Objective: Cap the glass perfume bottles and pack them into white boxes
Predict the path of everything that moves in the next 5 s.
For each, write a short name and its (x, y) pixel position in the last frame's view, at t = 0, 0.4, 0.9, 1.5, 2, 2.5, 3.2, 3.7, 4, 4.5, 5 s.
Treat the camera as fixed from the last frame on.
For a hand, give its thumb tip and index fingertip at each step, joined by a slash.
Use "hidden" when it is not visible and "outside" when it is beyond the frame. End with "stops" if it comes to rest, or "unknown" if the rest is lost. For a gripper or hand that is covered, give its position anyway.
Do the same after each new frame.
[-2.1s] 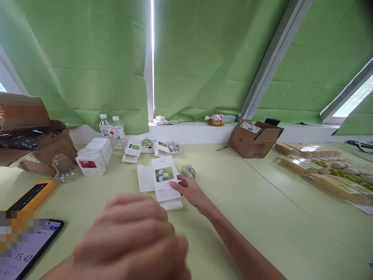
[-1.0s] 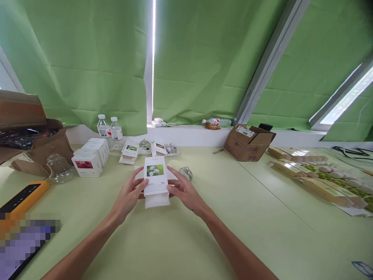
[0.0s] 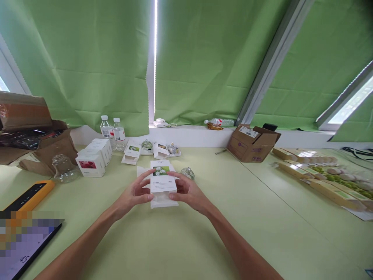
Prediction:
left hand: (154, 194)/(156, 170) (155, 191)/(155, 172) (155, 190)/(157, 174) (158, 203)/(156, 170) (157, 193)/(155, 169) stops

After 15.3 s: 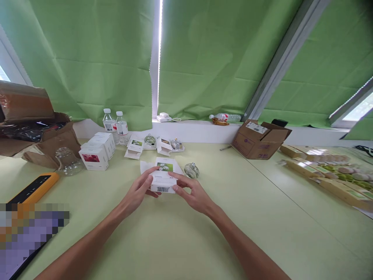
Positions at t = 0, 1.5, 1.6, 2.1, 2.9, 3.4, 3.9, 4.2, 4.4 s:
white box with green flower picture: (164, 177) (167, 183) (168, 183) (166, 191) (167, 192) stops
left hand: (154, 176)/(159, 168) (161, 182)/(160, 167) (161, 183)/(160, 167) (161, 186)/(161, 173) (162, 187)/(163, 175) (161, 187)/(163, 177) (162, 186)/(162, 175) stops
right hand: (175, 188)/(169, 174) (179, 184)/(163, 184) (181, 182)/(164, 188) (170, 193)/(165, 195) (171, 194)/(168, 178) stops

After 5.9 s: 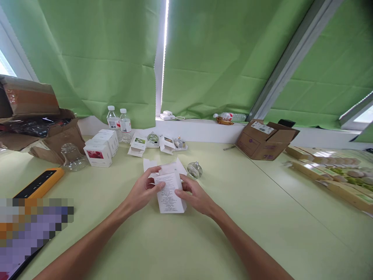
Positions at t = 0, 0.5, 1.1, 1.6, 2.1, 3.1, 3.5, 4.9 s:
white box with green flower picture: (170, 193) (169, 193) (167, 191) (165, 189) (155, 195) (128, 189) stops
white folding cardboard insert: (166, 167) (166, 167) (166, 167) (166, 167) (166, 167) (167, 175) (167, 176) (166, 179)
left hand: (164, 182)/(163, 171) (164, 182)/(162, 170) (164, 181)/(157, 164) (161, 178)/(162, 176) (156, 171)/(155, 167) (138, 163)/(136, 162) (160, 183)/(159, 173) (156, 173)/(156, 171)
right hand: (176, 191)/(171, 183) (175, 191)/(170, 184) (175, 189)/(170, 178) (174, 193)/(171, 181) (170, 196)/(165, 192) (175, 195)/(170, 188) (174, 200)/(168, 191) (183, 177)/(180, 174)

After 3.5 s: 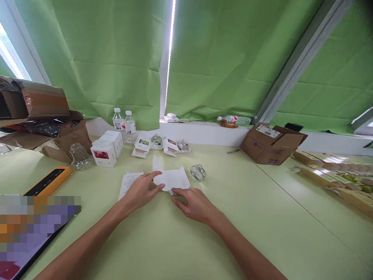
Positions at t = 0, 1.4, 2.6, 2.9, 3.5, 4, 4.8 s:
left hand: (163, 185)/(163, 175) (160, 175)/(160, 173) (178, 196)/(180, 185) (179, 199)/(180, 195) (173, 188)/(173, 194) (173, 187)/(173, 193) (169, 181)/(171, 182)
right hand: (177, 202)/(171, 193) (186, 179)/(183, 177) (186, 177)/(184, 181) (186, 178)/(185, 182) (185, 180)/(183, 185) (185, 179)/(181, 185) (182, 180)/(182, 192)

